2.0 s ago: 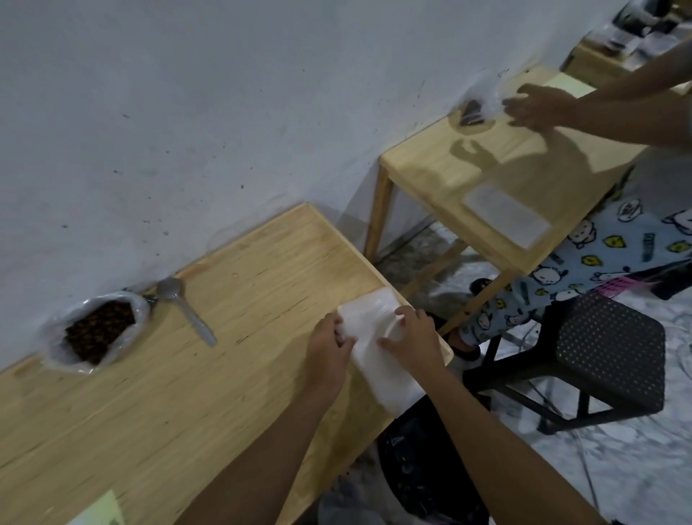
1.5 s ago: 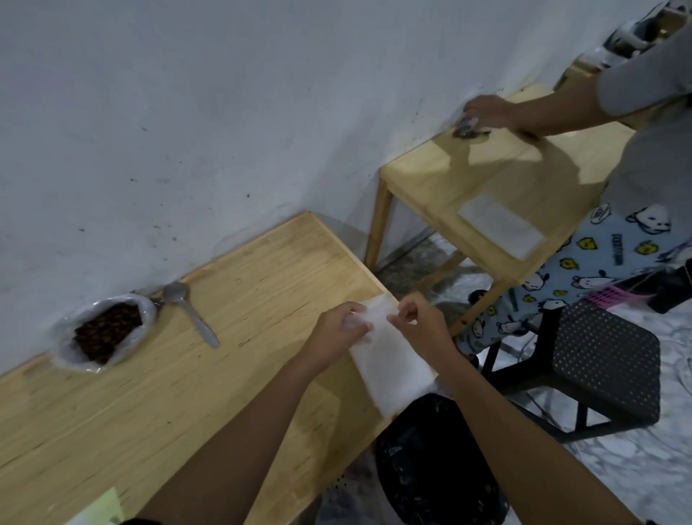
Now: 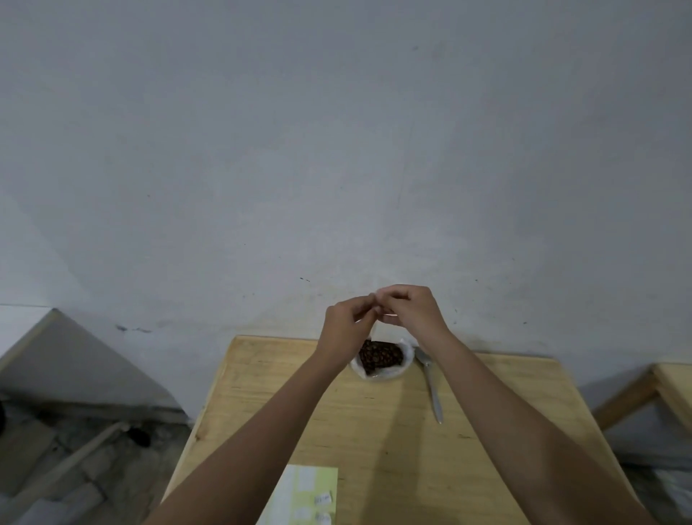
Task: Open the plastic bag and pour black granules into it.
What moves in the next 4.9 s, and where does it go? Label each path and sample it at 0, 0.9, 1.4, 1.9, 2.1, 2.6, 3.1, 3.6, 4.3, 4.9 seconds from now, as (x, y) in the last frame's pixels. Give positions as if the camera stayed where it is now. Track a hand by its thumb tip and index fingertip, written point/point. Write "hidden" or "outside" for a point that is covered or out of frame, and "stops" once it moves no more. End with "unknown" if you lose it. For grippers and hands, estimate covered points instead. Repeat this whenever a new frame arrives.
translucent zip plastic bag: (378, 324) (392, 330) (387, 333) (398, 328) (405, 334) (408, 349) (347, 359) (352, 362) (334, 355) (332, 361)
metal spoon: (430, 382) (430, 382) (430, 382) (430, 382) (430, 382) (430, 382) (430, 379) (448, 376) (412, 347) (411, 362)
left hand: (375, 308)/(385, 300) (365, 305)/(370, 305) (401, 320)/(399, 283) (425, 347)/(399, 279) (432, 357)/(411, 294) (434, 366)/(409, 314) (372, 370)/(348, 322) (377, 377)/(353, 327) (359, 376)/(332, 319) (352, 387)/(342, 326)
right hand: (380, 298)/(373, 298) (398, 310)/(392, 309) (408, 310)/(403, 312) (425, 308)/(422, 305) (411, 332)/(405, 326) (414, 339)/(409, 330) (421, 392)/(432, 391) (454, 388)/(451, 393) (432, 342)/(425, 342) (433, 358)/(423, 360)

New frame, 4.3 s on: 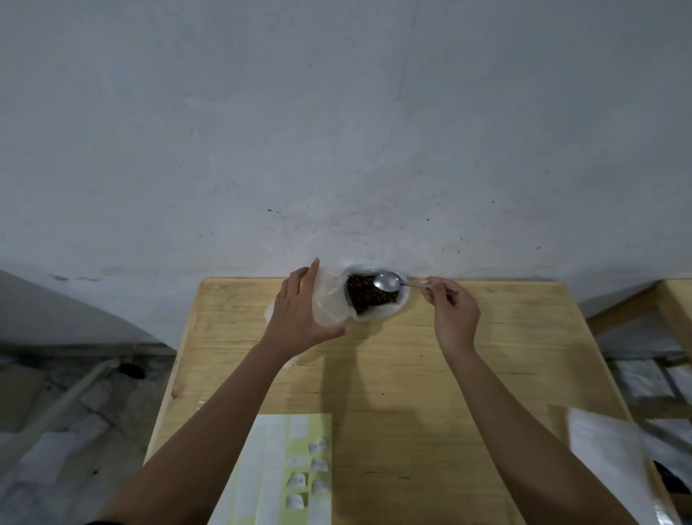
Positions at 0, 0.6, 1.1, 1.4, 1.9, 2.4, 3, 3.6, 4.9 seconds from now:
translucent zip plastic bag: (321, 304) (320, 308) (348, 307) (329, 310) (308, 316) (343, 317) (314, 318) (306, 318) (316, 308)
metal spoon: (412, 285) (410, 299) (428, 296) (430, 294) (400, 302) (429, 306) (405, 299) (401, 298) (388, 302)
left hand: (352, 328)/(315, 259) (344, 335)/(329, 267) (380, 338)/(372, 273) (361, 334)/(349, 271) (340, 339)/(328, 274) (381, 341)/(365, 277) (343, 339)/(327, 275) (338, 338)/(319, 273) (341, 326)/(310, 262)
right hand: (436, 280)/(428, 280) (435, 295)/(425, 299) (457, 283)/(444, 288) (457, 290)/(447, 289) (421, 301)/(412, 302) (457, 296)/(447, 300) (426, 297)/(417, 295) (436, 297)/(422, 297) (395, 305)/(392, 302)

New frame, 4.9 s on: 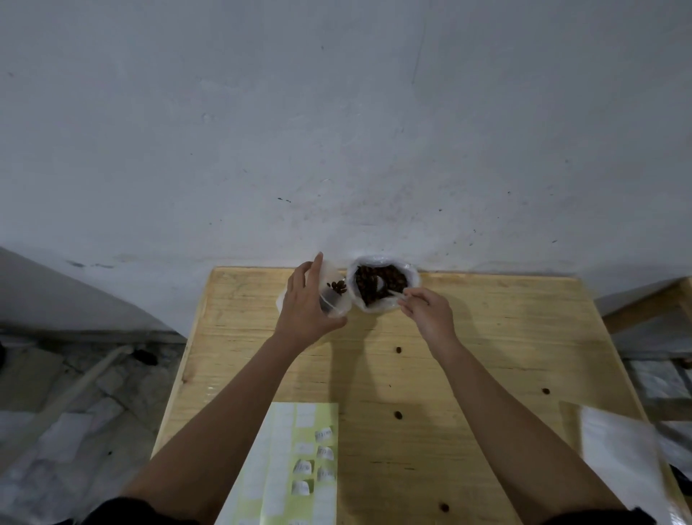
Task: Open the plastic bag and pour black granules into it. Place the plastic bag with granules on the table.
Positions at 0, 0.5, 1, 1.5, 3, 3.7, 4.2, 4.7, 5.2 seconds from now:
translucent zip plastic bag: (323, 298) (358, 299) (415, 303) (490, 306) (533, 343) (529, 469) (527, 475) (515, 457) (515, 457)
metal spoon: (396, 293) (404, 306) stops
left hand: (348, 316)/(318, 252) (384, 319)/(350, 250) (446, 320)/(392, 241) (473, 258)/(468, 243) (523, 294)/(529, 253) (503, 430)/(502, 390) (528, 419)/(522, 385) (616, 449)/(587, 400) (623, 436)/(608, 397)
right hand: (403, 297)/(400, 294) (444, 295)/(439, 291) (445, 286)/(442, 290) (525, 257)/(534, 242) (577, 295)/(598, 278) (560, 454)/(570, 449) (565, 450)/(565, 434) (661, 477)/(668, 455) (672, 470)/(678, 462)

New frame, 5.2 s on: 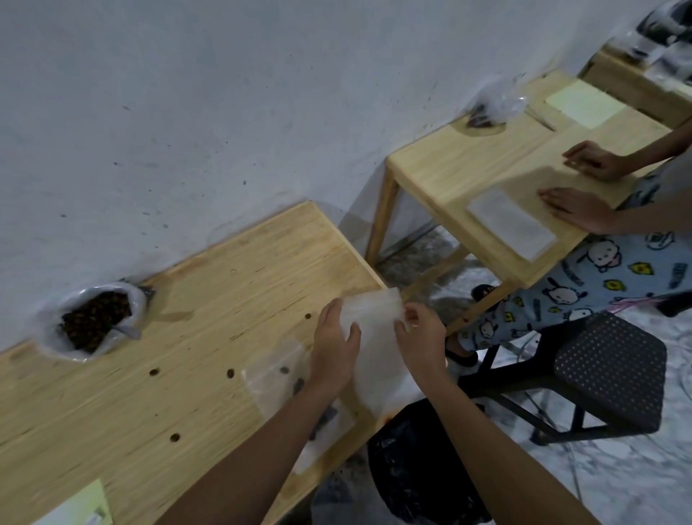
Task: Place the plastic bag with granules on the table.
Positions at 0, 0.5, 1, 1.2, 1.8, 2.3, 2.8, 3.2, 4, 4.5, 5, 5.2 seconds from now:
translucent zip plastic bag: (377, 349) (306, 295) outside outside outside outside outside outside outside outside outside outside
metal spoon: (121, 328) (121, 328) (121, 328) (121, 328) (121, 328) (121, 328) (121, 328) (121, 328) (121, 328) (121, 328) (105, 311) (106, 302)
left hand: (354, 320)/(338, 295) (264, 269)/(274, 263) outside outside outside outside outside outside outside outside outside (7, 384)/outside
right hand: (398, 320)/(402, 310) (322, 253)/(317, 241) outside outside outside outside outside outside outside (80, 309)/(93, 300) (108, 306)/(111, 307) (112, 292)/(119, 290)

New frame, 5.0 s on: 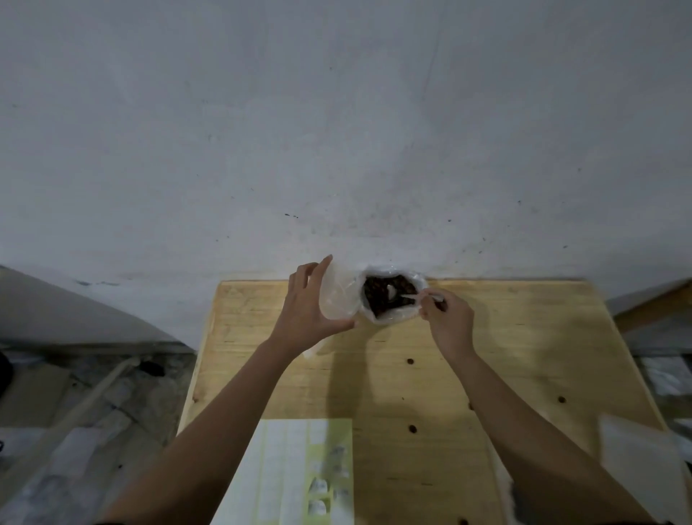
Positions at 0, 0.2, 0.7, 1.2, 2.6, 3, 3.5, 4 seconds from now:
translucent zip plastic bag: (332, 302) (333, 301) (322, 306) (355, 310) (356, 316) (344, 316) (314, 319) (327, 318)
metal spoon: (414, 297) (419, 291) (411, 297) (442, 301) (449, 315) (448, 304) (401, 307) (423, 304)
left hand: (358, 321)/(330, 253) (360, 320)/(331, 253) (351, 329)/(322, 261) (395, 338)/(372, 266) (395, 342)/(381, 279) (377, 342)/(368, 278) (346, 342)/(329, 277) (362, 343)/(344, 277)
right hand: (423, 296)/(420, 296) (436, 288)/(432, 287) (432, 300)/(430, 302) (467, 293)/(459, 295) (476, 309)/(465, 310) (472, 301)/(464, 298) (418, 307)/(409, 315) (456, 304)/(447, 303)

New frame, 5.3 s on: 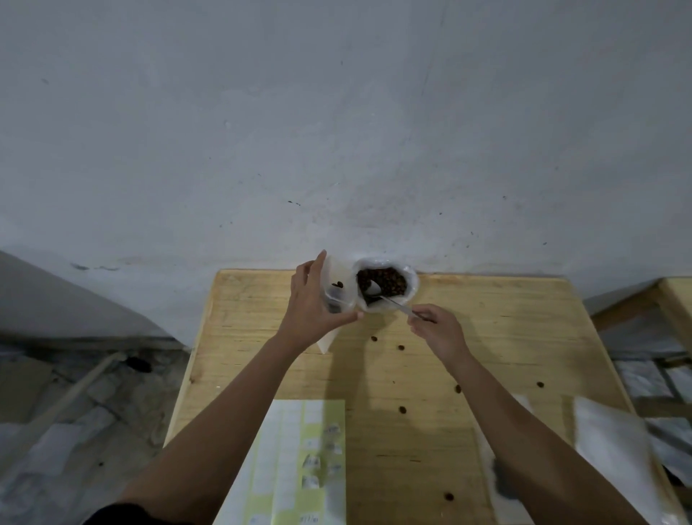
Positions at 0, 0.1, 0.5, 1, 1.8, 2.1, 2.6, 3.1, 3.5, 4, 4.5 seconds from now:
translucent zip plastic bag: (334, 300) (341, 299) (393, 294) (457, 281) (537, 291) (555, 301) (564, 322) (563, 333) (564, 331) (588, 346) (588, 376)
left hand: (368, 314)/(324, 250) (373, 315)/(331, 249) (417, 317)/(381, 244) (454, 262)/(433, 215) (543, 235)/(546, 203) (559, 249)/(568, 217) (575, 278)/(581, 250) (573, 281)/(595, 261) (550, 283)/(578, 264) (599, 301)/(612, 278) (570, 340)/(557, 297)
right hand: (409, 319)/(408, 313) (424, 321)/(423, 317) (416, 294)/(408, 278) (495, 246)/(489, 245) (580, 247)/(600, 228) (590, 257)/(602, 241) (581, 279)/(593, 268) (579, 278)/(597, 272) (590, 292)/(602, 281) (612, 301)/(628, 295) (627, 342)/(665, 338)

